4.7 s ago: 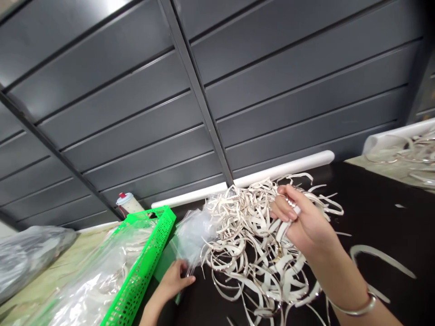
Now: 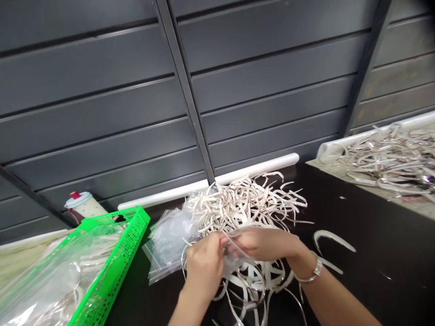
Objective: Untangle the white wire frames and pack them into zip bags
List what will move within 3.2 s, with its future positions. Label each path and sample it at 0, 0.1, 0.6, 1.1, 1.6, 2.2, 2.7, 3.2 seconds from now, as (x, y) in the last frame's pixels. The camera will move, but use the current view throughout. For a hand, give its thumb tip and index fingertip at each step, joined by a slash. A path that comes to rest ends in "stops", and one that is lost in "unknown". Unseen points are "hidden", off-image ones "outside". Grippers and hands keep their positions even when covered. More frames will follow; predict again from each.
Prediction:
bunch of white wire frames: (238, 246) (225, 252) (216, 247) (218, 244) (208, 237) (214, 231) (218, 245) (207, 226)
clear zip bag: (232, 252) (222, 251) (211, 238) (214, 234) (203, 228) (210, 230) (214, 243) (205, 224)
left hand: (220, 240)/(226, 245) (206, 232)/(213, 239) (182, 217)/(188, 223) (186, 215)/(190, 223) (171, 219)/(178, 224) (194, 221)/(190, 231) (214, 229)/(215, 237) (187, 216)/(186, 224)
right hand: (230, 251)/(226, 262) (237, 246)/(228, 252) (228, 217)/(229, 226) (235, 199)/(234, 209) (224, 214)/(223, 222) (233, 221)/(232, 222) (216, 228)/(218, 236) (231, 215)/(228, 206)

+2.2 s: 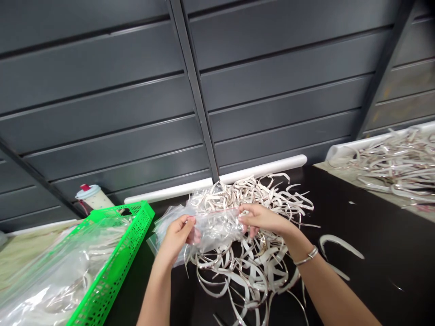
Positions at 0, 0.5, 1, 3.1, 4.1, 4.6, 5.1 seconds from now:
bunch of white wire frames: (219, 228) (223, 241) (213, 222) hidden (94, 246) stops
clear zip bag: (215, 227) (220, 240) (210, 221) hidden (93, 244) stops
bunch of white wire frames: hidden hidden hidden hidden (228, 208) (230, 208) (202, 202)
left hand: (199, 217)/(195, 227) (219, 226)/(219, 234) (192, 211)/(191, 220) unknown
right hand: (237, 220)/(236, 220) (221, 225)/(222, 234) (236, 213)/(233, 205) (270, 192)/(267, 186) (234, 213)/(242, 221) (231, 210)/(234, 218) (236, 233)/(233, 230)

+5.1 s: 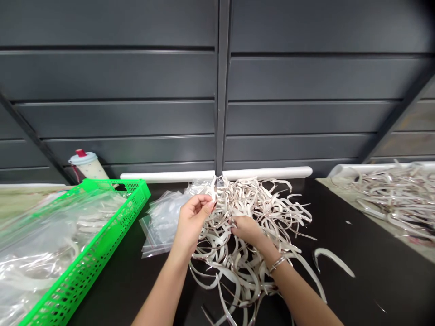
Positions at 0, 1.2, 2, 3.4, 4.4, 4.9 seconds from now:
bunch of white wire frames: (213, 192) (210, 191) (207, 187) (201, 187) (206, 188) (205, 188)
left hand: (215, 203)/(213, 201) (212, 201)/(209, 199) (210, 200)/(205, 198) (204, 199)/(202, 197) (209, 200)/(207, 197) (208, 200)/(207, 198)
right hand: (233, 229)/(230, 226) (253, 203)/(246, 199) (246, 212)/(243, 213) unknown

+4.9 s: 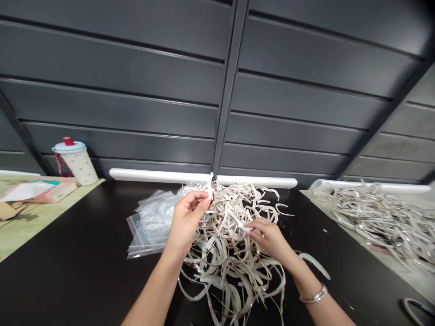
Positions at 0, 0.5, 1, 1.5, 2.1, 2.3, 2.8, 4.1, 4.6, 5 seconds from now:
bunch of white wire frames: (210, 188) (225, 198) (233, 203) (235, 209) (228, 205) (218, 194) (231, 205) (216, 197) (205, 193) (190, 186)
curved white wire frame: (239, 224) (256, 194) (250, 206) (246, 199) (244, 212) (252, 207) (232, 208) hidden hidden hidden
left hand: (213, 200)/(210, 198) (231, 213)/(227, 216) (240, 219)/(234, 218) (225, 220)/(235, 223) (236, 212)/(235, 208) (229, 208)/(231, 208) (234, 209)/(240, 212) (207, 206)/(210, 214) (198, 203)/(198, 211) (185, 197)/(184, 204)
right hand: (248, 231)/(245, 231) (244, 218)/(247, 223) (238, 224)/(247, 235) (248, 217)/(245, 219) (238, 223)/(239, 230) (243, 231)/(240, 224) (237, 229)/(236, 240) (266, 206)/(265, 201) (255, 200)/(256, 200) (241, 215)/(237, 198)

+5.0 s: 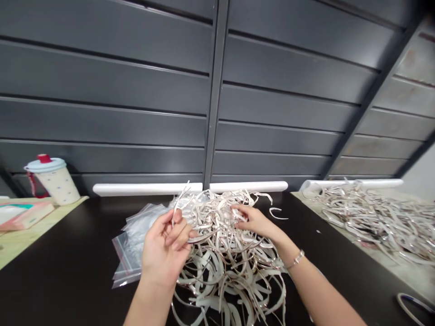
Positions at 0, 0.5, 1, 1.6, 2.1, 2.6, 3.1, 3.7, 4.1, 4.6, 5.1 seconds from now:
bunch of white wire frames: (181, 201) (182, 206) (200, 205) (231, 214) (198, 201) (202, 206) (196, 204) (197, 204) (197, 201) (203, 202) (227, 221)
left hand: (176, 213)/(174, 222) (181, 213)/(182, 220) (199, 211)/(204, 221) (239, 232)/(239, 233) (202, 210)/(205, 216) (204, 210)/(211, 215) (201, 209)/(205, 213) (202, 210)/(205, 215) (202, 211)/(205, 215) (208, 213)/(212, 217) (223, 221)/(235, 233)
right hand: (237, 225)/(231, 208) (239, 223)/(234, 225) (226, 238)/(235, 247) (231, 239)/(233, 251) (233, 244)/(238, 251) (250, 219)/(250, 230) (243, 228)/(246, 238) (221, 244)/(217, 231) (247, 218)/(248, 221) (266, 214)/(262, 214) (246, 252)/(234, 263)

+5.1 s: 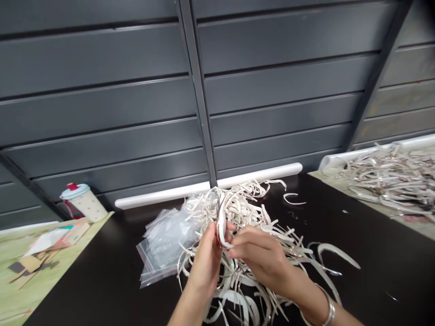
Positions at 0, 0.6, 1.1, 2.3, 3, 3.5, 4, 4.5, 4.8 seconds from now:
bunch of white wire frames: (220, 220) (218, 213) (212, 221) (174, 209) (176, 215) (197, 208) (221, 210) (234, 219) (225, 211)
curved white wire frame: hidden hidden hidden hidden (232, 193) (234, 232) (236, 210) (248, 220) (249, 219)
left hand: (215, 221)/(232, 230) (223, 227)/(228, 234) (201, 219)/(200, 223) (170, 218)/(184, 229) (174, 219)/(189, 226) (202, 219)/(212, 226) (243, 243)/(240, 226) (250, 248)/(251, 243) (234, 230)/(241, 236)
right hand: (241, 249)/(226, 262) (238, 249)/(231, 268) (248, 226)/(244, 230) (231, 208)/(224, 208) (246, 201)/(247, 204) (247, 231)/(234, 224) (248, 242)/(224, 236) (244, 228)/(249, 235) (246, 233)/(253, 241)

